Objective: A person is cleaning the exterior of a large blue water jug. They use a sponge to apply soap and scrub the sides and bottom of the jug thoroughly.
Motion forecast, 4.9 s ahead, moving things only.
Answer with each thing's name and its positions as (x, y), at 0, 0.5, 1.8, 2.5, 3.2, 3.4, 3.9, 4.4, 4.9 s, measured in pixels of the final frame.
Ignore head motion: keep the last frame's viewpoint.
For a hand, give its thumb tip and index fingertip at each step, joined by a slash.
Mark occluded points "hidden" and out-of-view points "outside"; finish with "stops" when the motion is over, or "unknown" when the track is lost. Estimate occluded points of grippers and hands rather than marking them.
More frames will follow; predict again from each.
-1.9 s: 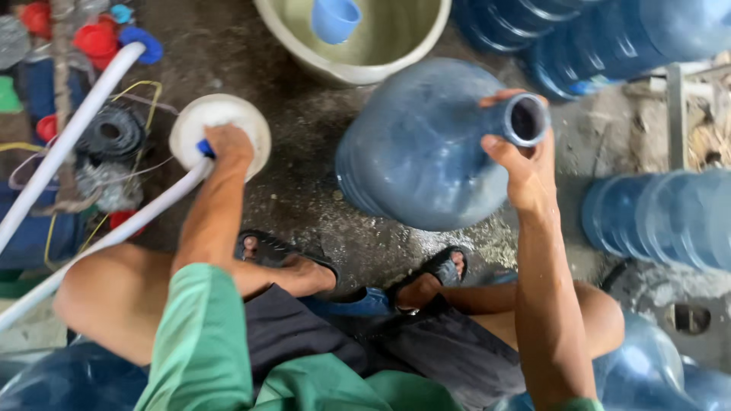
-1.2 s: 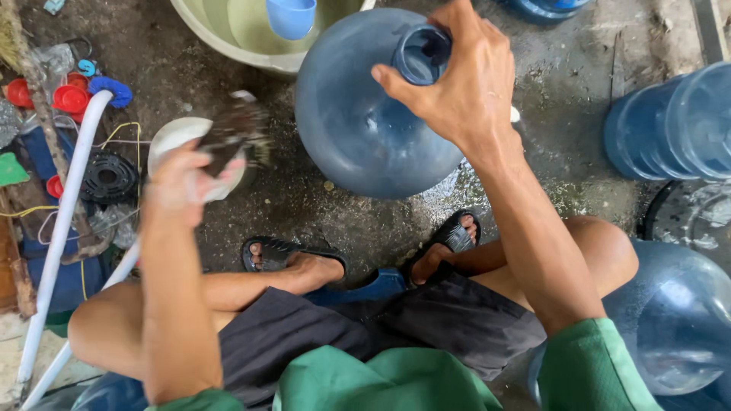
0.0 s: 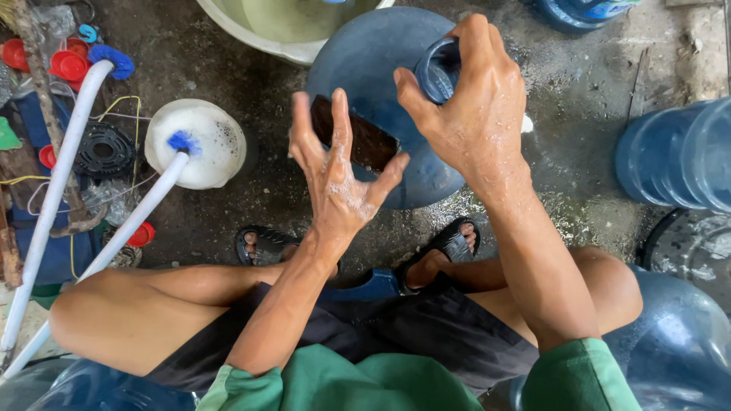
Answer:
large blue water jug: (394, 105) (384, 100) (369, 109) (382, 106) (386, 99) (390, 103) (387, 98) (398, 106) (393, 103)
dark brown scrubbing sponge: (355, 135) (382, 169) (318, 170) (301, 152) (391, 174) (384, 165) (392, 163) (361, 136) (319, 129)
left hand: (405, 159)/(340, 98) (422, 198)/(351, 113) (359, 201)/(303, 141) (319, 175)/(285, 120) (412, 214)/(411, 145) (402, 206)/(389, 110) (416, 208)/(398, 117) (387, 165)/(314, 76) (356, 154)/(294, 81)
right hand: (401, 70)/(456, 56) (404, 69)/(452, 52) (405, 70)/(455, 67) (406, 70)/(451, 64) (412, 58)/(461, 65) (399, 62)/(451, 67) (406, 53)/(457, 66) (415, 52)/(469, 61) (415, 56)/(457, 60)

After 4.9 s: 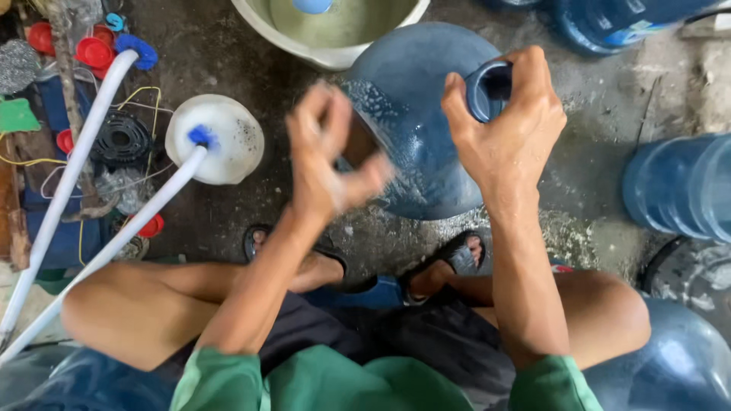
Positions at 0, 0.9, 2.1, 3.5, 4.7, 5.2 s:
large blue water jug: (428, 120) (425, 137) (445, 145) (477, 134) (466, 144) (441, 153)
dark brown scrubbing sponge: (356, 139) (412, 180) (390, 52) (441, 123) (426, 147) (468, 164)
left hand: (388, 165)/(339, 93) (443, 210)/(426, 144) (428, 76)/(392, 8) (425, 105)/(406, 70) (447, 198)/(431, 117) (485, 210)/(501, 140)
right hand: (454, 77)/(495, 84) (443, 113)/(463, 72) (506, 9)/outside (621, 4)/(621, 8) (567, 22)/(566, 2) (486, 16)/(507, 2)

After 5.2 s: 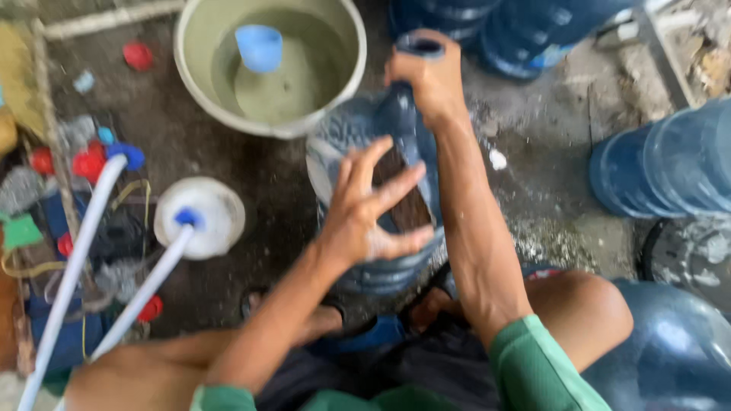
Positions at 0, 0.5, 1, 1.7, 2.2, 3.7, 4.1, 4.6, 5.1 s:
large blue water jug: (383, 188) (385, 190) (381, 184) (378, 171) (385, 176) (384, 172) (375, 172) (381, 179) (390, 182)
dark brown scrubbing sponge: (402, 194) (390, 163) (406, 173) (328, 156) (328, 148) (386, 203) (329, 165) (315, 152) (342, 166)
left hand: (429, 230)/(420, 169) (421, 199)/(403, 134) (431, 209)/(423, 145) (360, 173)/(300, 127) (359, 168)/(329, 122) (415, 228)/(393, 190) (352, 175)/(306, 141) (324, 155)/(304, 128) (365, 182)/(344, 125)
right hand: (387, 76)/(400, 63) (380, 83)/(392, 66) (388, 72)/(401, 55) (402, 51)/(420, 42) (410, 55)/(421, 37) (415, 36)/(422, 38) (426, 35)/(436, 35) (432, 52)/(434, 42) (441, 59)/(442, 52)

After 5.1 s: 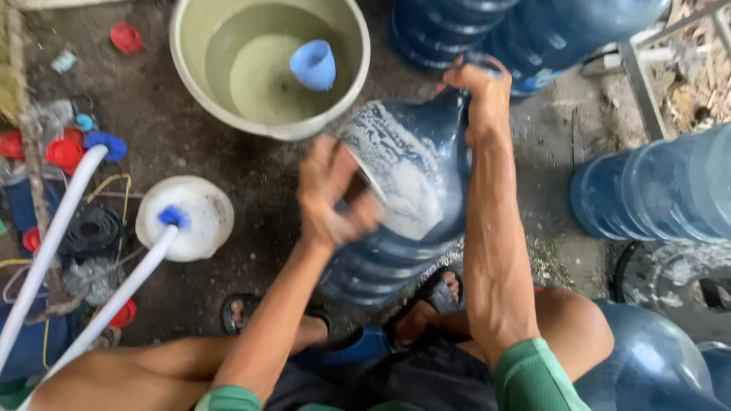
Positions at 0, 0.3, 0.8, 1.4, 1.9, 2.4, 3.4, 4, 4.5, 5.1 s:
large blue water jug: (394, 196) (387, 192) (384, 195) (381, 200) (377, 205) (371, 219) (337, 203) (346, 203) (352, 197) (349, 195)
dark brown scrubbing sponge: (354, 183) (346, 167) (407, 197) (350, 111) (357, 130) (310, 142) (371, 184) (325, 152) (338, 183) (285, 143)
left hand: (376, 200)/(357, 141) (365, 174)/(337, 128) (429, 232)/(428, 176) (376, 130)/(349, 86) (384, 157)/(363, 106) (342, 165)/(314, 118) (398, 217)/(380, 152) (357, 171)/(332, 131) (369, 211)/(356, 155) (321, 155)/(288, 115)
right hand: (453, 79)/(453, 72) (435, 74)/(447, 70) (424, 69)/(431, 74) (420, 73)/(436, 72) (411, 78)/(425, 72) (371, 115)/(390, 96) (368, 103)/(378, 83) (379, 102)/(384, 82) (388, 93)/(393, 76) (403, 87)/(407, 75)

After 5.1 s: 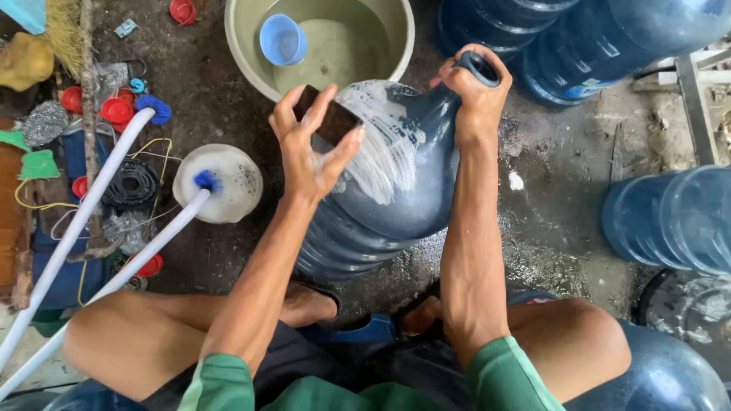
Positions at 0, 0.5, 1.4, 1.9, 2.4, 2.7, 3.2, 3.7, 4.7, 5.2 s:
large blue water jug: (379, 177) (381, 171) (386, 174) (390, 180) (381, 184) (377, 180) (367, 172) (367, 185) (361, 183) (367, 174)
dark brown scrubbing sponge: (328, 116) (330, 143) (347, 173) (335, 147) (379, 187) (368, 148) (413, 195) (406, 206) (369, 145) (327, 118)
left hand: (360, 133)/(334, 91) (359, 160)/(331, 113) (377, 191)/(338, 143) (360, 164)/(333, 121) (411, 222)/(395, 156) (398, 164)/(374, 108) (429, 230)/(437, 173) (421, 248)/(434, 186) (394, 167)/(350, 103) (356, 130)/(325, 79)
right hand: (448, 77)/(454, 66) (475, 69)/(483, 59) (482, 65)/(489, 56) (479, 74)/(485, 61) (468, 73)/(474, 65) (456, 69)/(468, 61) (444, 63)/(459, 50) (437, 79)/(453, 74) (418, 71)/(440, 64) (430, 62)/(449, 52)

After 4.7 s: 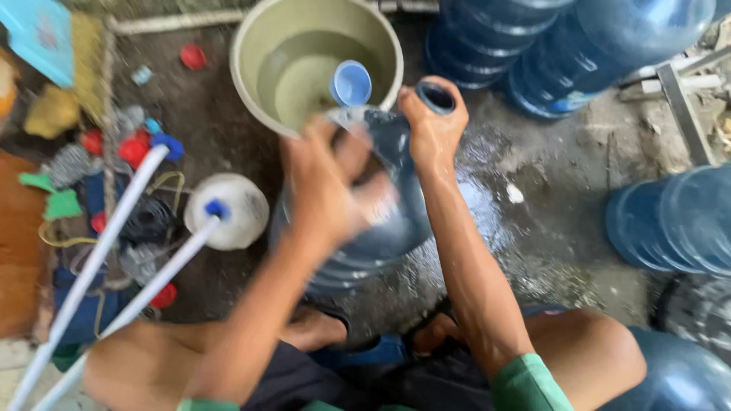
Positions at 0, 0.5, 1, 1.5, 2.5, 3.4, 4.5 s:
large blue water jug: (356, 196) (361, 188) (366, 180) (367, 181) (375, 198) (360, 207) (386, 187)
dark brown scrubbing sponge: (360, 160) (321, 138) (316, 143) (341, 191) (356, 196) (238, 200) (224, 172)
left hand: (384, 179)/(340, 123) (347, 147)/(317, 103) (345, 158)/(314, 117) (381, 214)/(352, 170) (381, 219)/(355, 173) (261, 209)/(227, 184) (237, 188)/(212, 152)
right hand: (402, 91)/(422, 84) (412, 83)/(429, 73) (441, 75)/(456, 66) (447, 75)/(462, 64) (482, 108)/(482, 106) (415, 108)/(430, 87) (437, 85)/(449, 72)

